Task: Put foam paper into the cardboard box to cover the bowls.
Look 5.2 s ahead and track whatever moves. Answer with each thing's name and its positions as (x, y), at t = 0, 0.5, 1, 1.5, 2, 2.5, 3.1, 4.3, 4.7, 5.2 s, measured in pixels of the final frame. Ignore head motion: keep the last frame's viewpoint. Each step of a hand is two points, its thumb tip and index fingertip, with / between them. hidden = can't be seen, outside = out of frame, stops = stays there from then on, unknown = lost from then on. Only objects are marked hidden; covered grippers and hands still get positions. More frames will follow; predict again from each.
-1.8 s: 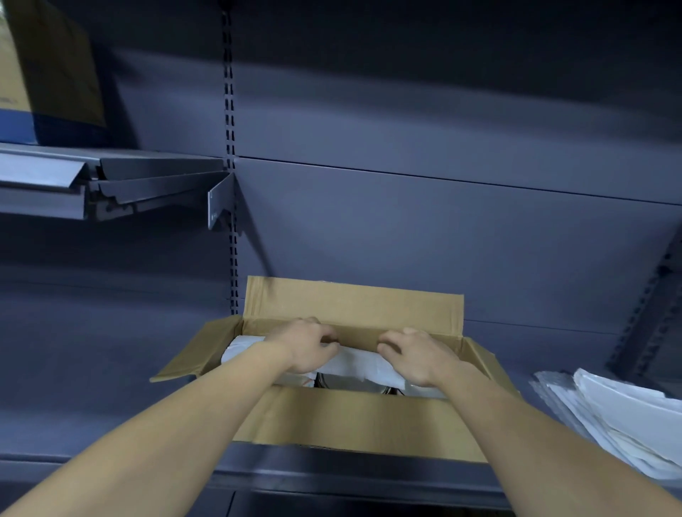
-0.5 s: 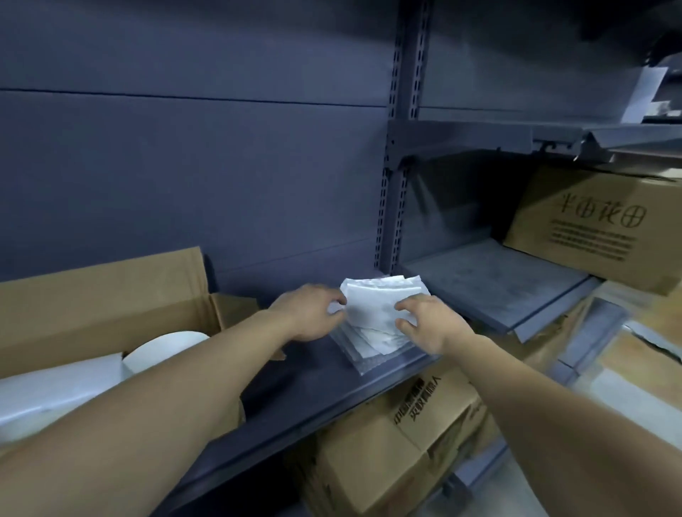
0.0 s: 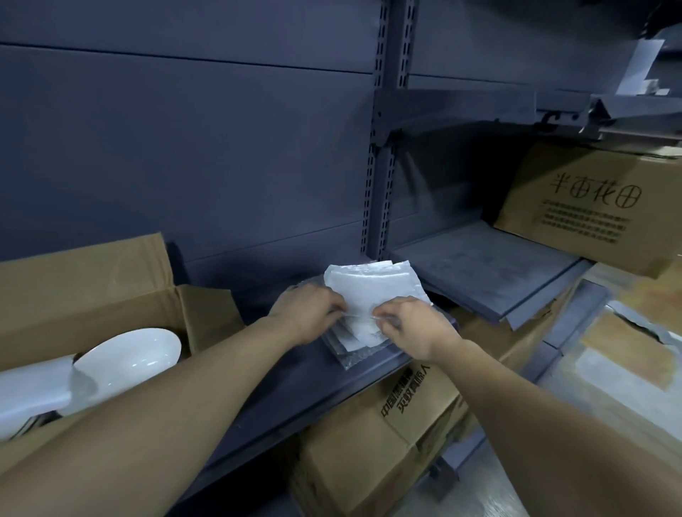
white foam sheet with printed label: (373, 294) (348, 275) (310, 248) (148, 240) (46, 310) (84, 356) (113, 362) (120, 362) (126, 365) (104, 369)
left hand: (345, 305)/(349, 304) (315, 290)/(314, 279) (244, 233)/(242, 242) (9, 241)/outside outside outside (10, 349)/(20, 350) (41, 387)/(60, 345) (60, 367)/(80, 340) (47, 386)/(71, 359)
right hand: (380, 317)/(372, 308) (381, 263)/(374, 264) (350, 242)/(381, 175) (206, 246)/(229, 168) (98, 296)/(102, 215) (122, 326)/(104, 311) (146, 321)/(144, 333) (125, 323)/(152, 308) (96, 326)/(114, 313) (85, 349)/(103, 333)

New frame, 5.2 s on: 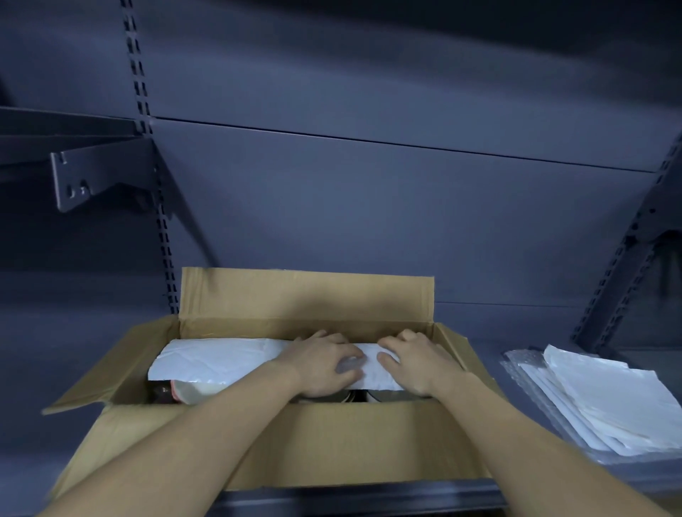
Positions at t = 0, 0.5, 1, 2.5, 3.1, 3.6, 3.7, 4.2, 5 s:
white foam sheet with printed label: (371, 368) (366, 366) (367, 364) (397, 366) stops
white foam sheet with rounded edge: (615, 394) (615, 394) (615, 394) (615, 394) (615, 394) (622, 383) (624, 378) (630, 358) (457, 302)
left hand: (362, 368)/(364, 353) (360, 362)/(361, 351) (360, 360)/(359, 347) (602, 398)/(586, 379) (582, 400)/(588, 389) (597, 387)/(603, 380) (602, 380)/(607, 374) (588, 327)/(590, 341) (415, 296)/(421, 283)
right hand: (379, 350)/(378, 340) (371, 358)/(370, 341) (373, 353)/(373, 338) (665, 419)/(653, 397) (620, 418)/(602, 392) (644, 402)/(622, 394) (645, 394)/(626, 388) (674, 382)/(678, 347) (506, 309)/(525, 265)

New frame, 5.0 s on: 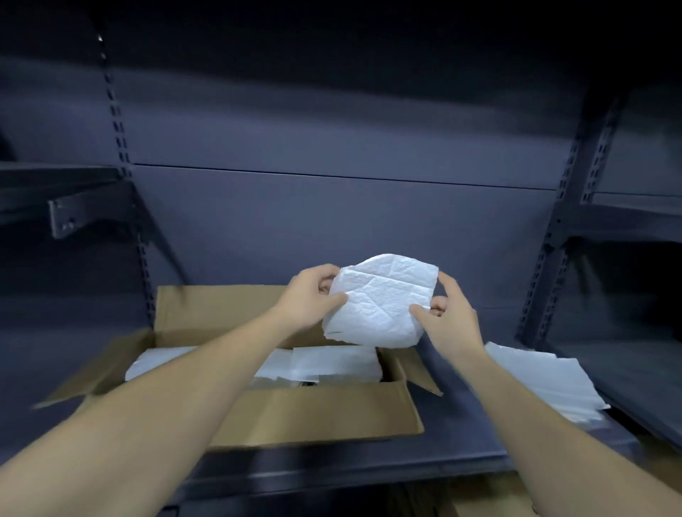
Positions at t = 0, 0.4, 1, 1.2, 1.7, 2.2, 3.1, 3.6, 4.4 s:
white foam sheet with rounded edge: (380, 302) (297, 310) (195, 348) (177, 353) (187, 365) (194, 369) (186, 370) (188, 368) (215, 377)
left hand: (344, 297)/(349, 287) (258, 309)/(255, 299) (141, 357)/(148, 338) (119, 369)/(129, 348) (141, 372)/(148, 327) (147, 374)/(176, 343) (159, 379)/(171, 363) (168, 373)/(170, 359) (299, 356)/(305, 352)
right hand: (416, 304)/(431, 269) (334, 313)/(344, 271) (230, 351)/(249, 298) (212, 361)/(239, 303) (215, 383)/(228, 336) (215, 377)/(226, 343) (194, 389)/(200, 368) (201, 375)/(211, 357) (354, 353)/(351, 341)

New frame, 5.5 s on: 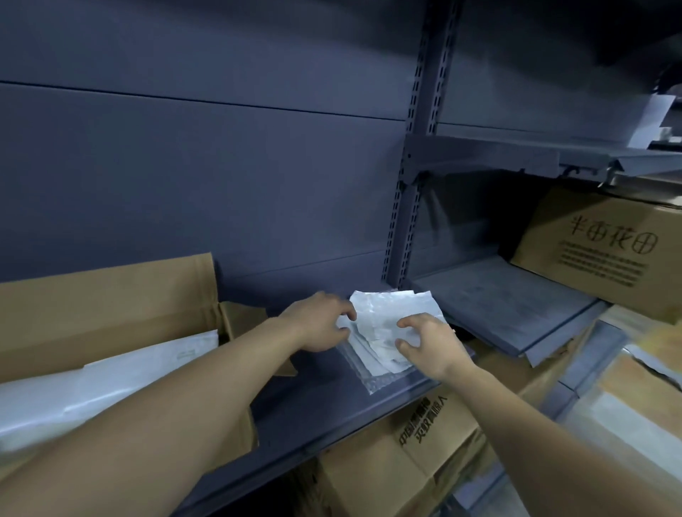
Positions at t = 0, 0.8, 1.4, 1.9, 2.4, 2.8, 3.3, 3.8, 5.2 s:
white foam sheet with torn corner: (392, 316) (393, 320) (377, 297) (310, 269) (149, 273) (15, 346) (25, 388) (28, 407) (52, 409)
left hand: (347, 326)/(356, 314) (363, 356)/(373, 342) (366, 298)/(349, 307) (262, 253)/(254, 262) (28, 292)/(35, 268) outside outside outside outside
right hand: (397, 338)/(398, 320) (397, 344)/(397, 342) (391, 293)/(387, 272) (354, 286)/(370, 232) (201, 289)/(217, 228) (78, 358)/(100, 270) (48, 439)/(75, 343) (34, 442)/(52, 380) (13, 459)/(4, 422)

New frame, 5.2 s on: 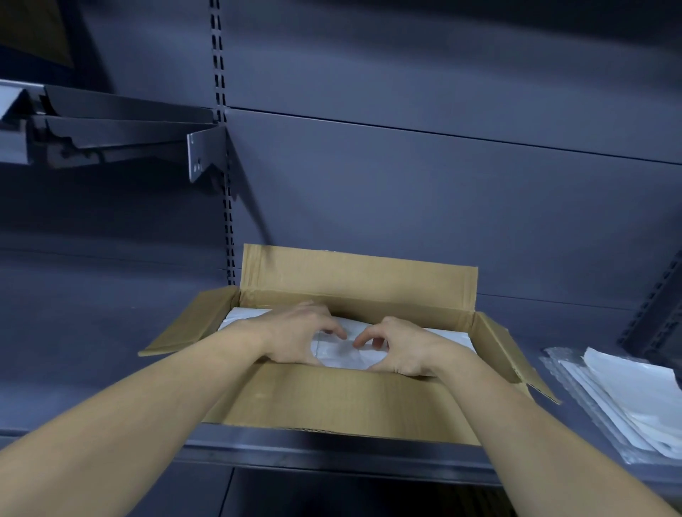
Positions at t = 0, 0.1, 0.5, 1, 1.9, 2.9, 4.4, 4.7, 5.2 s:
white foam sheet with torn corner: (347, 346) (347, 347) (353, 347) (322, 322) stops
creased square white foam sheet: (637, 394) (637, 394) (637, 394) (637, 394) (637, 394) (637, 394) (609, 314) (555, 290) (460, 286)
left hand: (328, 361)/(346, 334) (323, 358)/(347, 334) (339, 340)/(339, 329) (330, 332)/(336, 333) (460, 342)/(452, 335) (634, 403)/(638, 386) (595, 294)/(599, 295) (539, 275)/(545, 273) (432, 277)/(436, 260)
right hand: (362, 369)/(351, 343) (362, 370)/(351, 344) (376, 346)/(370, 329) (392, 345)/(385, 342) (523, 352)/(518, 336) (673, 423)/(664, 398) (680, 342)/outside (622, 310)/(681, 279) (510, 303)/(534, 257)

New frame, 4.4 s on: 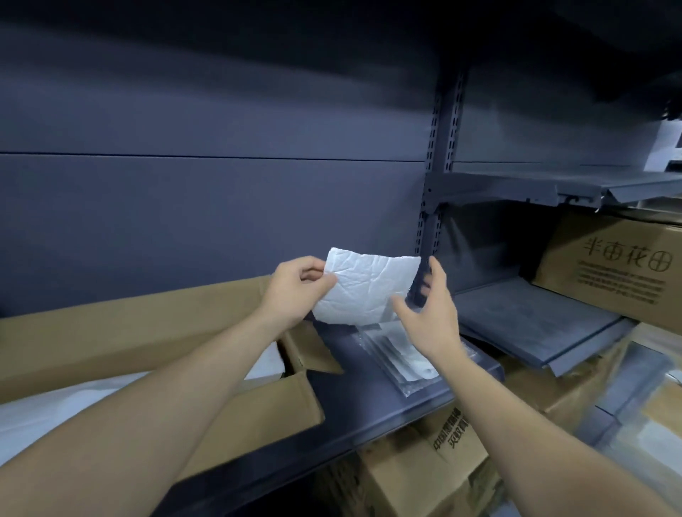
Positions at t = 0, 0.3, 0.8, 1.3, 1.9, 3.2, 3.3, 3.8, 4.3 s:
creased square white foam sheet: (364, 287) (320, 280) (239, 301) (222, 347) (237, 360) (227, 376) (227, 377) (236, 380) (240, 376)
left hand: (332, 278)/(335, 277) (279, 275)/(284, 272) (178, 305)/(180, 287) (160, 364)/(157, 318) (179, 392)/(184, 329) (195, 403)/(216, 376) (196, 404)/(218, 373) (201, 398)/(232, 360) (188, 406)/(224, 373)
right hand: (394, 297)/(431, 255) (350, 286)/(383, 250) (266, 306)/(280, 259) (245, 354)/(260, 294) (253, 366)/(262, 307) (231, 386)/(220, 370) (227, 391)/(220, 365) (248, 393)/(221, 363) (265, 385)/(236, 360)

